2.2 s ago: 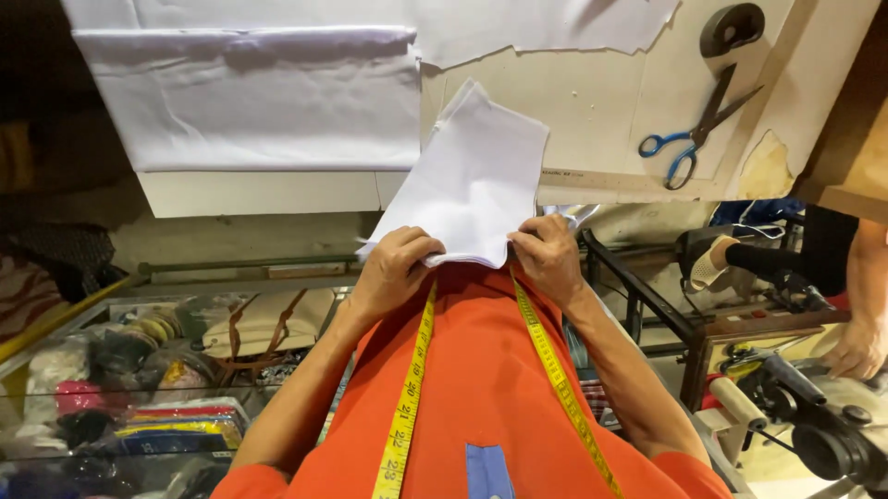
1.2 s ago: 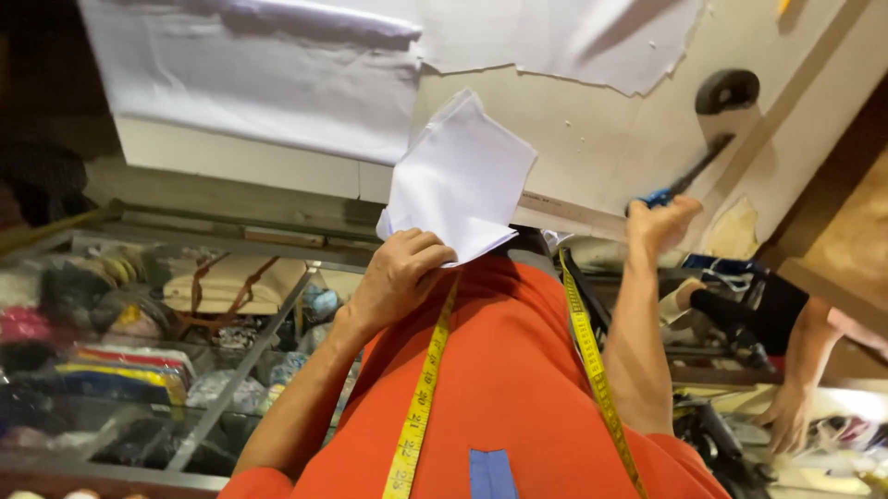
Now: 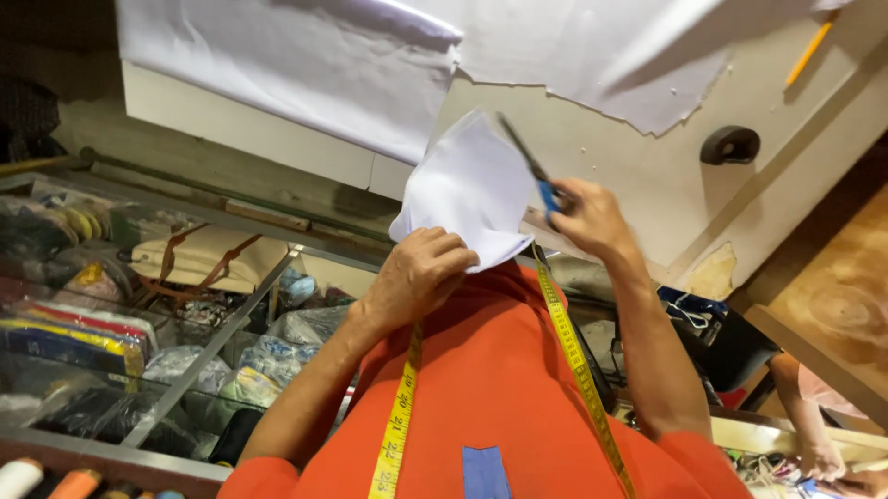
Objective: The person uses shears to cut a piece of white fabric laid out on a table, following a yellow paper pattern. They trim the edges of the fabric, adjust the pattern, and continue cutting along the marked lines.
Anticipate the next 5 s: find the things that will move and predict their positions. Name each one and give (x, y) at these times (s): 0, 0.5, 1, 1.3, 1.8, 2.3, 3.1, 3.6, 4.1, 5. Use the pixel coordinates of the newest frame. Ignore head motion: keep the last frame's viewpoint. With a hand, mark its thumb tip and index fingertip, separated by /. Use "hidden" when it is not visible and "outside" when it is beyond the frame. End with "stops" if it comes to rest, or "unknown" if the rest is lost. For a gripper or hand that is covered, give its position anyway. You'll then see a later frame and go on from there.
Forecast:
curved white fabric piece: (465, 191) (563, 207) (672, 227) (655, 163) (582, 130) (556, 110) (537, 131) (537, 130) (531, 140) (542, 136)
blue-handled shears: (537, 172) (658, 204) (690, 219) (690, 219) (690, 219) (690, 219) (690, 219) (709, 234) (565, 263) (461, 248)
left hand: (471, 267)/(472, 264) (541, 216)/(546, 205) (679, 208)/(680, 205) (716, 215)/(704, 211) (572, 51)/(580, 48) (490, 184)/(494, 188) (480, 156)/(514, 140) (471, 138)/(487, 97) (461, 166)/(479, 160) (498, 194)/(527, 171)
right hand: (548, 220)/(546, 187) (654, 239)/(668, 215) (643, 210)/(767, 107) (652, 187)/(706, 110) (671, 133)/(685, 128) (622, 148)/(611, 149) (667, 243)/(676, 231) (674, 240)/(686, 214) (505, 264)/(520, 270) (417, 249)/(425, 244)

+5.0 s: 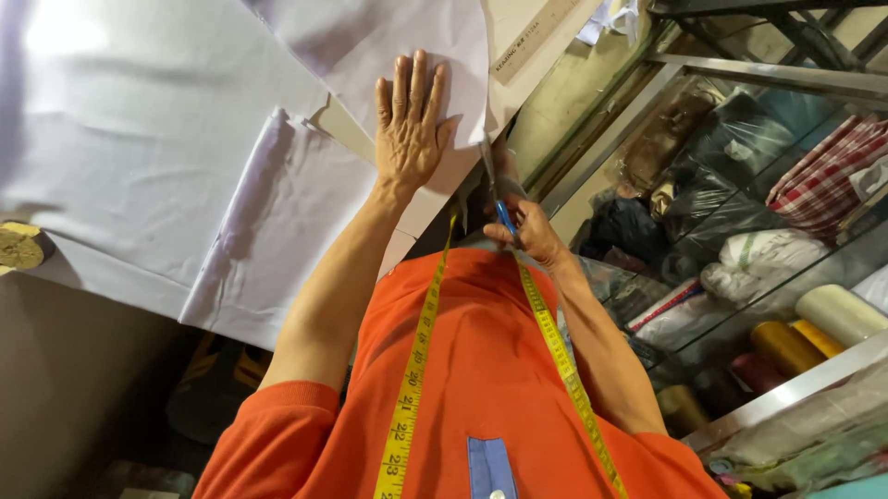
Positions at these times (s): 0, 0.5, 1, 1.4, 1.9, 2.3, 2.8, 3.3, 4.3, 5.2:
blue-handled shears: (495, 191) (499, 181) (498, 180) (495, 177) (495, 175) (493, 169) (490, 160) (487, 150) (480, 136) (479, 112)
right hand: (485, 230)/(490, 214) (487, 218)/(494, 208) (485, 219)/(496, 205) (480, 211)/(518, 211) (478, 211)/(513, 216) (473, 204)/(511, 209) (467, 197)/(506, 203) (458, 190)/(500, 199) (448, 174)/(482, 186) (447, 153)/(476, 162)

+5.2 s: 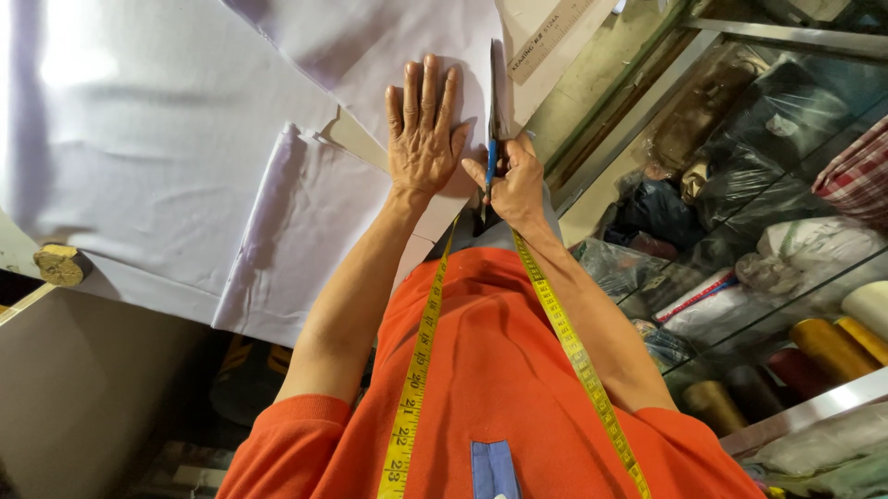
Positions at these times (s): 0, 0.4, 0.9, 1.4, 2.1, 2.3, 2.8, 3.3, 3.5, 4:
blue-handled shears: (494, 125) (495, 114) (498, 100) (499, 88) (507, 74) (505, 70) (509, 63) (516, 61) (544, 42) outside
left hand: (471, 123)/(453, 73) (471, 122)/(453, 73) (472, 122)/(454, 72) (471, 122)/(453, 72) (472, 120)/(454, 73) (471, 121)/(455, 74) (470, 123)/(454, 75) (471, 122)/(454, 75) (472, 121)/(455, 74) (429, 166)/(419, 125)
right hand: (462, 162)/(492, 169) (464, 153)/(496, 159) (465, 143)/(497, 148) (468, 131)/(499, 133) (479, 122)/(506, 119) (477, 119)/(506, 115) (482, 113)/(511, 109) (491, 109)/(514, 102) (517, 90)/(538, 86) outside

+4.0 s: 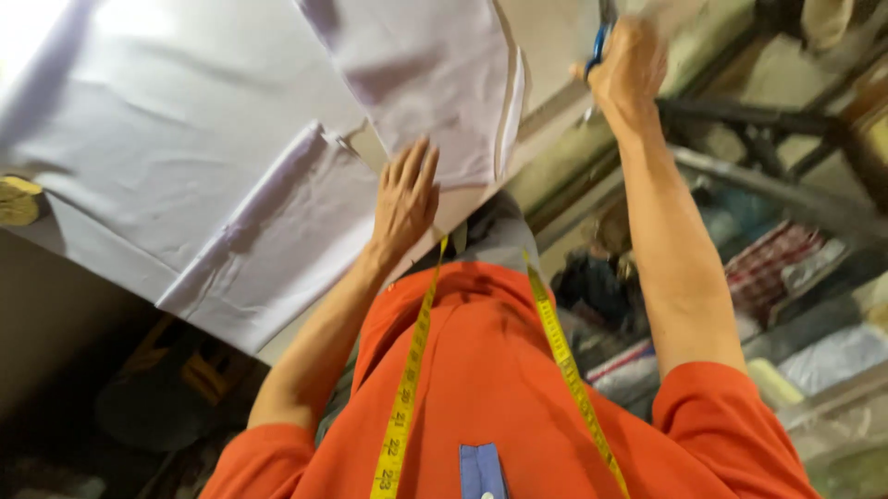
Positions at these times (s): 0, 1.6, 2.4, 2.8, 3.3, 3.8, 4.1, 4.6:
curved white fabric piece: (423, 76) (423, 76) (423, 76) (423, 76) (423, 76) (423, 76) (458, 100) (457, 98)
yellow pencil: hidden hidden (628, 64) (578, 136) (535, 137) (524, 141) (532, 138) (528, 130)
thin white fabric strip: (512, 111) (512, 111) (615, 86) hidden hidden hidden hidden hidden
left hand: (433, 185)/(435, 149) (459, 158)/(449, 124) (474, 172)/(478, 159) (480, 162)/(478, 167) stops
right hand: (567, 69)/(615, 44) outside (624, 87)/(636, 78) (568, 158)/(573, 154) (527, 162)/(529, 163) (515, 167)/(517, 166) (520, 162)/(519, 165) (510, 148)/(510, 164)

